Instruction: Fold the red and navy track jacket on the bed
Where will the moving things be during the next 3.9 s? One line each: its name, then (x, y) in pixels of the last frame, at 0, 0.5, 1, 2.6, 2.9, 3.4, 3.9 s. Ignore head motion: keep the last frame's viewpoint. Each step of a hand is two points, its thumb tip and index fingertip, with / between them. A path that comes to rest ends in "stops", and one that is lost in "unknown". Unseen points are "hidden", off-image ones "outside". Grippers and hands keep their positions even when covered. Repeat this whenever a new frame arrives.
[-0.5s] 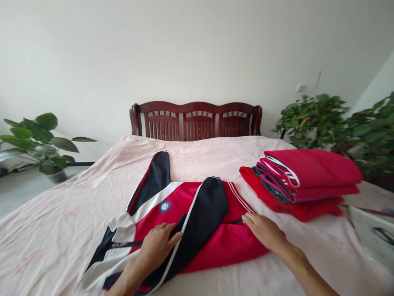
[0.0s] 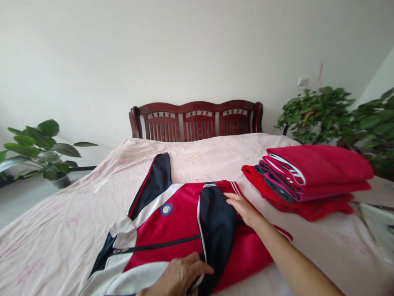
red and navy track jacket: (188, 237) (189, 230) (187, 231) (187, 248) stops
left hand: (197, 292)/(215, 276) (201, 254)/(202, 233) (208, 272)/(215, 256) outside outside outside outside/(134, 288)
right hand: (225, 202)/(219, 198) (228, 182)/(230, 182) (227, 179)/(229, 179) (300, 271)/(289, 267) (267, 244)/(254, 225) (308, 290)/(293, 283) (268, 231)/(263, 230)

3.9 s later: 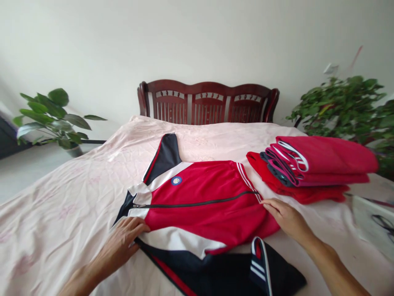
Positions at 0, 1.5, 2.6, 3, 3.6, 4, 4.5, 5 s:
red and navy track jacket: (194, 209) (192, 207) (200, 197) (199, 203) (195, 206) (198, 205) (198, 210) (198, 209)
left hand: (138, 239)/(151, 232) (143, 242)/(155, 223) (136, 211)/(137, 218) (130, 212)/(128, 221) (133, 235)/(130, 226) (118, 228)/(124, 234) (136, 221)/(135, 223) (144, 210)/(141, 206)
right hand: (265, 205)/(260, 204) (257, 212)/(243, 199) (281, 199)/(275, 198) (270, 206)/(272, 211) (270, 205)/(272, 209) (273, 205)/(274, 210) (267, 204)/(270, 207) (249, 211)/(249, 196)

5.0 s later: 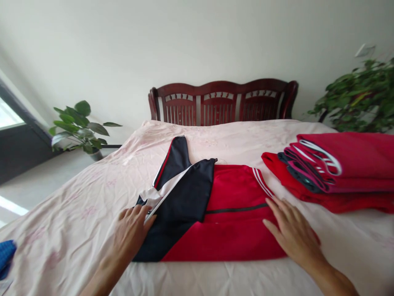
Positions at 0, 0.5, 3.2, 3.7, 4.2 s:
red and navy track jacket: (209, 215) (211, 213) (211, 210) (209, 206) (209, 202)
left hand: (154, 214)/(152, 210) (181, 192)/(184, 188) (173, 242)/(183, 222) (168, 246)/(178, 221) (208, 215)/(207, 199)
right hand: (266, 220)/(267, 202) (253, 227)/(251, 211) (266, 233)/(252, 218) unknown

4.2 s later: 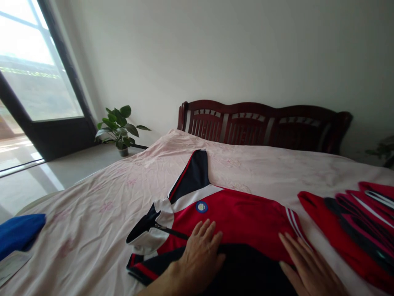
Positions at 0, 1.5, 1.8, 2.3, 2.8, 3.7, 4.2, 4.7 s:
red and navy track jacket: (228, 238) (231, 240) (232, 245) (230, 248) (228, 252) (230, 247) (229, 256) (229, 255)
left hand: (225, 256)/(225, 233) (191, 181)/(186, 183) (186, 188)/(182, 190) (184, 200)/(177, 200) unknown
right hand: (287, 272)/(280, 243) (259, 204)/(256, 200) (281, 235)/(270, 235) (248, 222)/(244, 215) (230, 231)/(224, 226) (216, 183)/(212, 183) (224, 199)/(222, 200) (275, 216)/(273, 209)

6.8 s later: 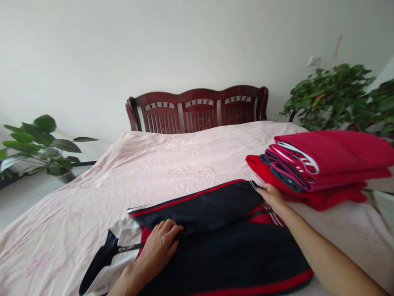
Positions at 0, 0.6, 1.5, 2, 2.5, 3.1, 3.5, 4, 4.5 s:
red and navy track jacket: (206, 234) (205, 244) (210, 233) (206, 241) (205, 240) (206, 244) (206, 251) (204, 250) (204, 248)
left hand: (175, 242)/(185, 231) (174, 258)/(176, 254) unknown
right hand: (256, 189)/(257, 188) (225, 227)/(223, 221) (181, 245)/(180, 239) (199, 216)/(194, 213) (253, 183)/(257, 180) (244, 188)/(244, 177) (238, 203)/(234, 196) (233, 253)/(227, 237) (228, 218)/(225, 210)

